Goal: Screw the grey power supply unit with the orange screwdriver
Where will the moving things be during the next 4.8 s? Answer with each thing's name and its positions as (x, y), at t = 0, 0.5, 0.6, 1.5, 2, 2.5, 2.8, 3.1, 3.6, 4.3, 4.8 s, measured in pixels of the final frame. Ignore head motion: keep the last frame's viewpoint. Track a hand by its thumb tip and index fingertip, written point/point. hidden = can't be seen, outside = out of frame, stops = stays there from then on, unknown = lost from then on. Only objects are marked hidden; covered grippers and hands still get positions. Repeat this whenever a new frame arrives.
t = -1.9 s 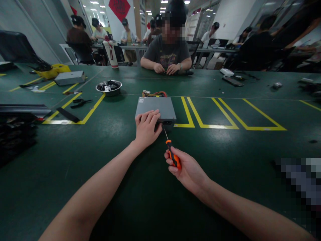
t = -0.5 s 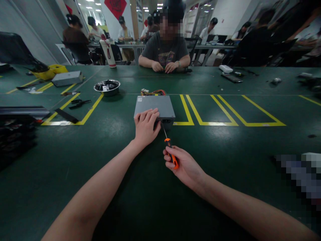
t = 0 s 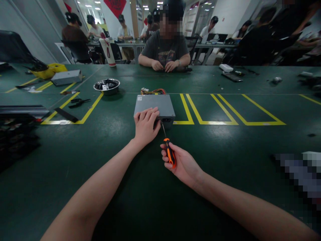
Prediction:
orange and black screwdriver: (169, 146) (180, 148) (180, 147) (180, 146) (179, 145) (179, 144) (181, 144) (180, 141) (176, 141) (182, 139) (180, 139)
right hand: (169, 143)/(163, 146) (177, 145)/(176, 152) (177, 145)/(176, 151) (176, 144)/(175, 149) (178, 146)/(175, 146) (175, 161)/(174, 144) (181, 159)/(180, 133) (182, 160)/(168, 149) (184, 161)/(168, 149) (181, 153)/(180, 144) (183, 155)/(178, 146)

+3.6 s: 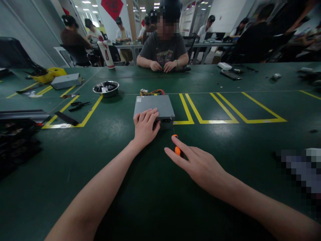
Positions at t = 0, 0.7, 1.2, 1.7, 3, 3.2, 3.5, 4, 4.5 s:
orange and black screwdriver: (176, 142) (182, 139) (180, 140) (182, 140) (181, 140) (183, 143) (183, 142) (186, 140) (185, 140)
left hand: (159, 122)/(161, 115) (158, 122)/(161, 115) (158, 122)/(161, 115) (151, 116)/(149, 105) (148, 115)/(152, 109) (159, 123)/(165, 113) (161, 126)/(166, 115) stops
right hand: (185, 161)/(168, 150) (181, 154)/(180, 145) (183, 155)/(178, 147) (187, 157)/(177, 145) (185, 160)/(176, 146) (188, 160)/(175, 150) (183, 159)/(178, 149) (184, 154)/(186, 144) (187, 155)/(181, 147)

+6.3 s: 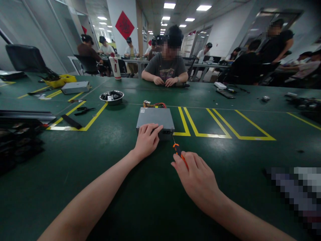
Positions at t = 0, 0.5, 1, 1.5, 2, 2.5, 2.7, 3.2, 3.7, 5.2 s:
right hand: (178, 161)/(175, 156) (184, 166)/(172, 155) (184, 170)/(173, 159) (180, 166)/(178, 156) (179, 162)/(180, 156) (184, 165)/(174, 156) (180, 161)/(182, 155) (179, 161)/(181, 154) (183, 161)/(176, 154) (184, 158)/(183, 151)

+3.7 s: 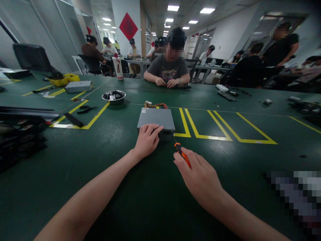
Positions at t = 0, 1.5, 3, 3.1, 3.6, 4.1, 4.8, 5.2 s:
orange and black screwdriver: (180, 150) (181, 148) (183, 151) (181, 151) (185, 150) (183, 152) (169, 152) (171, 154)
right hand: (182, 161)/(176, 154) (183, 158)/(183, 151) (185, 159)/(187, 155) (185, 159)/(184, 158) (184, 154)/(187, 155) (187, 155)/(187, 156) (172, 162)/(168, 155) (173, 163)/(170, 156)

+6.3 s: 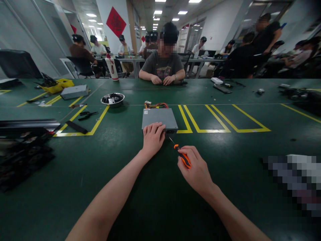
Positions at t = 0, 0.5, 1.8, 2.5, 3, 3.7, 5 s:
orange and black screwdriver: (179, 150) (179, 150) (170, 157) (174, 155) (173, 155) (171, 156) (174, 154)
right hand: (182, 158)/(179, 152) (181, 158)/(177, 153) (170, 152)/(166, 157) (174, 153)/(170, 156) stops

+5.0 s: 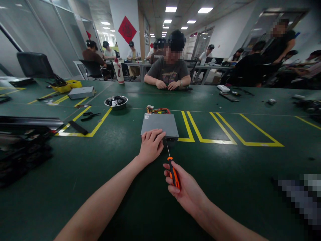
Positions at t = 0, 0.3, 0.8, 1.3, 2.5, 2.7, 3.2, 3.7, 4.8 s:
left hand: (161, 142)/(165, 134) (162, 142)/(165, 134) (163, 142)/(165, 134) (163, 142)/(165, 134) (164, 144)/(168, 137) (165, 146)/(167, 146) (164, 144)/(168, 145) (160, 143)/(165, 132) (163, 140)/(166, 133)
right hand: (171, 163)/(166, 166) (172, 162)/(168, 166) (172, 162)/(166, 166) (171, 164)/(165, 166) (170, 165)/(169, 167) (172, 164)/(164, 165) (172, 197)/(159, 182) (172, 192)/(164, 180) (169, 195)/(160, 180)

